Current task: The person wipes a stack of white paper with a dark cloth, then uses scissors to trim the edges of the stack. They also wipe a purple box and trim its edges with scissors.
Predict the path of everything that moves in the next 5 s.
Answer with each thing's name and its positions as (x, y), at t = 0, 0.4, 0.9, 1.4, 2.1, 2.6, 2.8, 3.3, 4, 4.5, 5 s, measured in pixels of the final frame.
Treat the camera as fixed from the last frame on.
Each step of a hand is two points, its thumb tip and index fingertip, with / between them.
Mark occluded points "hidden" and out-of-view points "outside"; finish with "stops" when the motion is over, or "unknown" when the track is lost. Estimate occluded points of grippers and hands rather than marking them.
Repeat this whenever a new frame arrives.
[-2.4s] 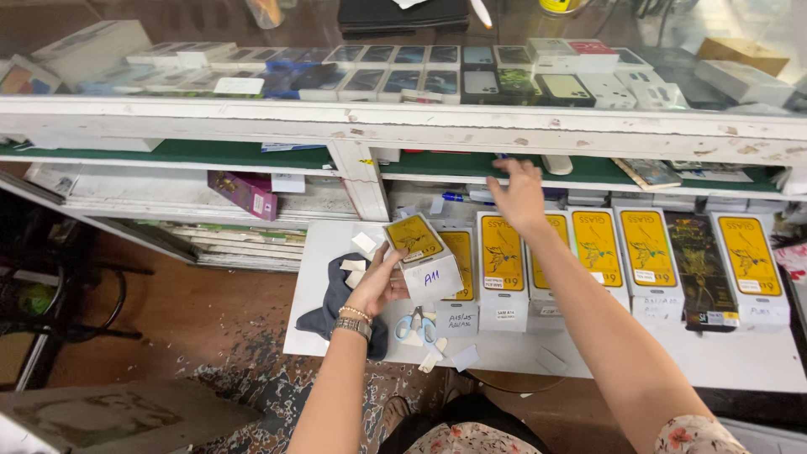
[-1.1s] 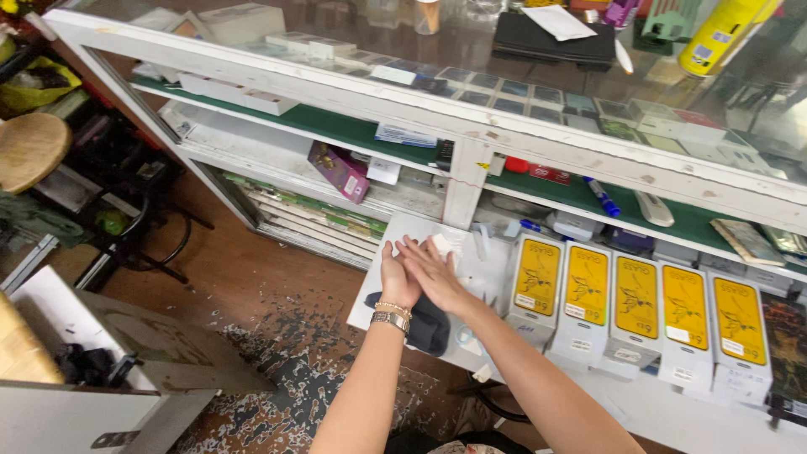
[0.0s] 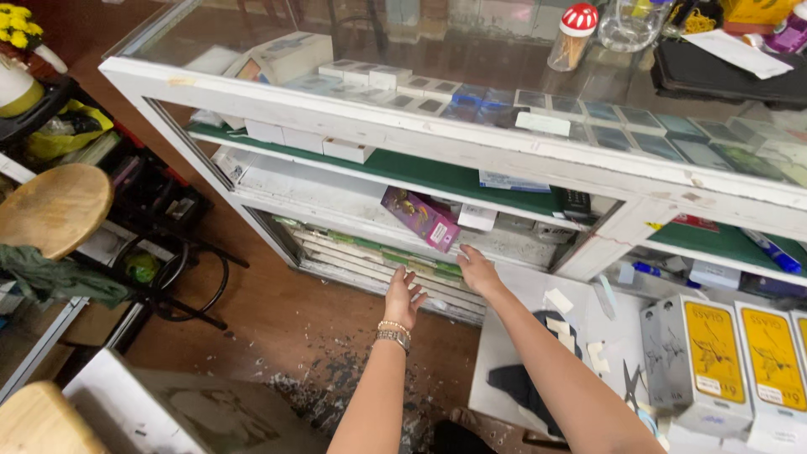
purple box: (421, 218) (417, 217) (413, 219) (438, 230) (443, 222) (444, 219) (443, 221) (426, 244) (500, 306) (626, 361) (610, 347)
left hand: (401, 262)/(404, 262) (413, 222)/(422, 226) (398, 211)/(398, 203) (421, 215)/(422, 210) (429, 186)/(429, 189) (437, 173)/(445, 176) (434, 176)/(433, 176) (410, 232)/(411, 235) (489, 317)/(491, 327) (661, 382)/(653, 391) (646, 352)/(643, 358)
right hand: (454, 249)/(459, 237) (437, 220)/(444, 201) (428, 215)/(431, 205) (454, 217)/(456, 220) (465, 218)/(450, 227) (465, 213)/(451, 215) (464, 216)/(452, 218) (441, 222)/(447, 225) (542, 322)/(533, 307) (709, 398)/(691, 374) (711, 372)/(664, 364)

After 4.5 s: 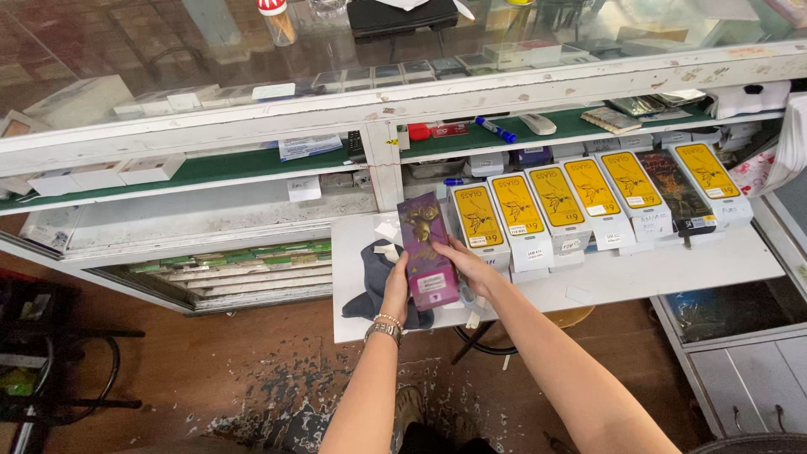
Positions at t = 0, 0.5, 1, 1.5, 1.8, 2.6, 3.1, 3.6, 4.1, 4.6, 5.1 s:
purple box: (427, 251) (412, 243) (326, 247) (308, 237) (352, 245) (399, 302) (392, 292) (390, 280) (386, 332) (359, 288) (332, 258)
dark grey cloth: (376, 288) (376, 288) (383, 290) (373, 238) (424, 238) (391, 245) (415, 240) (442, 233) (414, 259) (416, 254) (351, 254)
left hand: (407, 248)/(418, 259) (384, 230)/(398, 237) (295, 247)/(323, 243) (315, 238)/(322, 251) (327, 246)/(348, 246) (367, 263)/(376, 271) (371, 275)/(386, 286) (371, 266)/(379, 273) (382, 296)/(380, 294) (340, 274)/(351, 287) (322, 253)/(325, 253)
right hand: (433, 243)/(439, 235) (427, 224)/(415, 236) (384, 296)/(382, 266) (357, 245)/(363, 225) (411, 213)/(422, 196) (379, 262)/(367, 233) (408, 228)/(400, 224) (439, 207)/(439, 198) (389, 246)/(395, 241) (405, 227)/(405, 229) (378, 280)/(376, 260)

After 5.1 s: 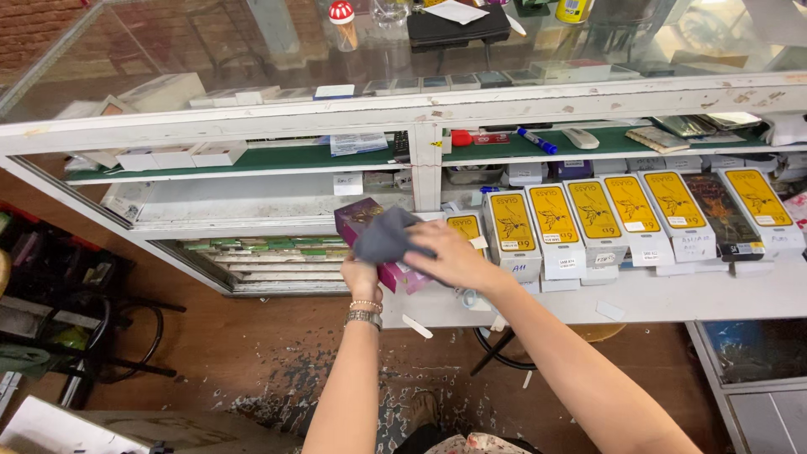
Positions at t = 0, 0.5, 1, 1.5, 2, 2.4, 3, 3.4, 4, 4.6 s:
purple box: (373, 242) (345, 226) (371, 220) (406, 234) (419, 231) (421, 236) (426, 246) (423, 246) (420, 238) (482, 220)
dark grey cloth: (392, 238) (408, 247) (418, 290) stops
left hand: (365, 236)/(367, 238) (340, 228)/(351, 235) (349, 221)/(351, 221) (382, 223)/(402, 228) (395, 223)/(424, 229) (397, 246)/(391, 220) (427, 267)/(413, 233) (428, 269)/(414, 234) (427, 258)/(413, 227) (464, 244)/(480, 215)
right hand: (415, 262)/(415, 245) (425, 268)/(423, 253) (429, 301)/(432, 280) (437, 214)/(426, 214) (447, 209)/(444, 213) (447, 209)/(442, 218) (435, 254)/(429, 241) (436, 254)/(431, 247) (435, 238)/(421, 228) (623, 192)/(624, 185)

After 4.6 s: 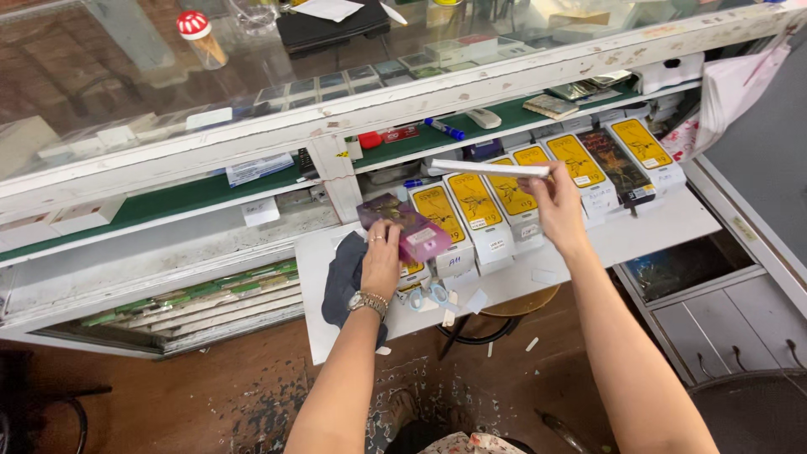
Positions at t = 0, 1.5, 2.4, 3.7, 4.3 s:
purple box: (406, 227) (394, 261) stops
dark grey cloth: (344, 284) (318, 277) (333, 275) (330, 293) (326, 344)
stack of white paper: (489, 168) (278, 282) (279, 291) (264, 316) (276, 289)
left hand: (393, 258)/(401, 225) (254, 285)/(275, 270) (258, 286)/(269, 273) (234, 311)/(258, 292) (284, 286)/(239, 284)
right hand: (528, 178)/(527, 170) (310, 260)/(319, 231) (334, 228)/(333, 220) (330, 249)/(326, 239) (305, 318)/(291, 280)

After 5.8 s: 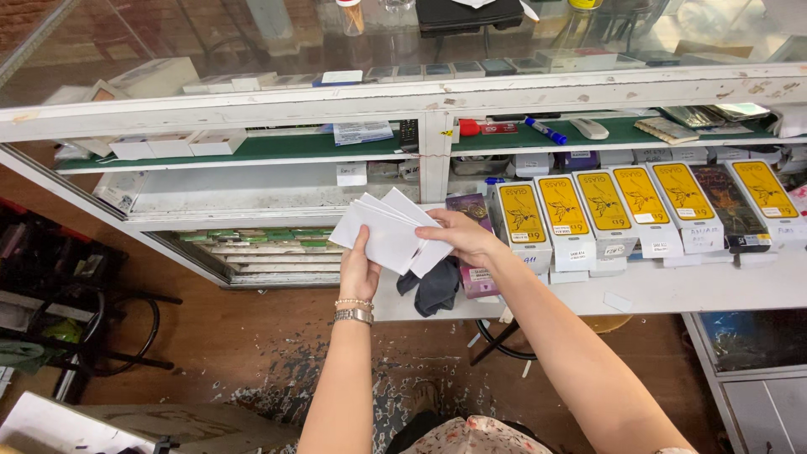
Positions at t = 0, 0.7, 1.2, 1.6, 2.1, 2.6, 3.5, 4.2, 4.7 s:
purple box: (474, 246) (474, 246) (474, 246) (474, 246) (497, 219) (496, 216) (369, 216) (394, 243) (410, 268)
dark grey cloth: (432, 285) (432, 285) (432, 285) (444, 268) (439, 273) (439, 273) (425, 267) (431, 254) (438, 258)
stack of white paper: (391, 232) (410, 236) (429, 241) (538, 222) (575, 239) (519, 265) hidden hidden hidden
left hand: (362, 228)/(366, 222) (390, 234)/(389, 226) (409, 226)/(411, 215) (451, 284)/(456, 239) (485, 224)/(475, 230) (485, 224)/(474, 235) (345, 220)/(349, 219) (375, 242)/(379, 246) (393, 245)/(393, 224)
right hand: (418, 233)/(413, 221) (442, 234)/(445, 216) (438, 250)/(442, 225) (543, 235)/(548, 218) (584, 256)/(594, 230) (533, 265)/(536, 238) (422, 268)/(433, 258) (431, 242)/(438, 213) (431, 256)/(423, 229)

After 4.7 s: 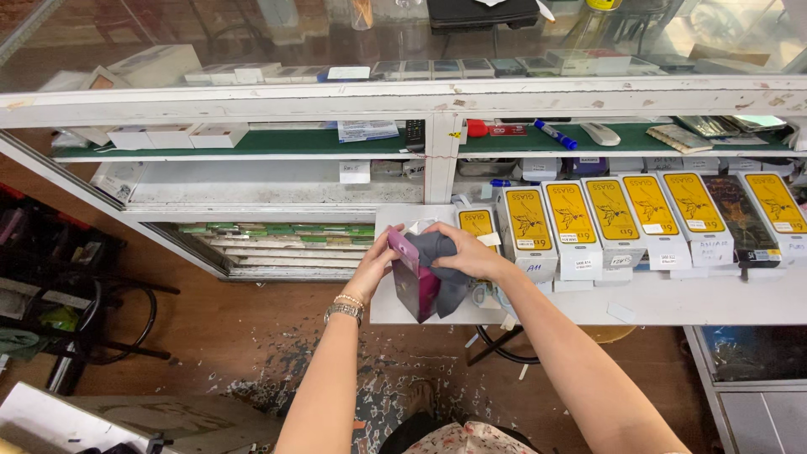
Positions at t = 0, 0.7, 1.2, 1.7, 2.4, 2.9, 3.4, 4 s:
purple box: (414, 275) (437, 285) (433, 272) (430, 259) (417, 252) (404, 249) (449, 247) (461, 266)
dark grey cloth: (443, 267) (465, 241) (426, 256) (457, 249) (457, 220) (438, 238) (437, 293) (437, 293)
left hand: (396, 251)/(397, 229) (390, 245)/(418, 267) (396, 238)/(420, 242) (422, 246)/(423, 254) (417, 263)/(401, 238) (393, 246)/(378, 222) (442, 233)/(413, 209) (462, 246)/(441, 223)
right hand: (436, 264)/(428, 235) (476, 218)/(493, 210) (420, 262)/(434, 236) (451, 242)/(466, 222) (456, 205)/(465, 191) (435, 257)/(439, 221) (466, 243)/(466, 224) (505, 311)/(492, 283)

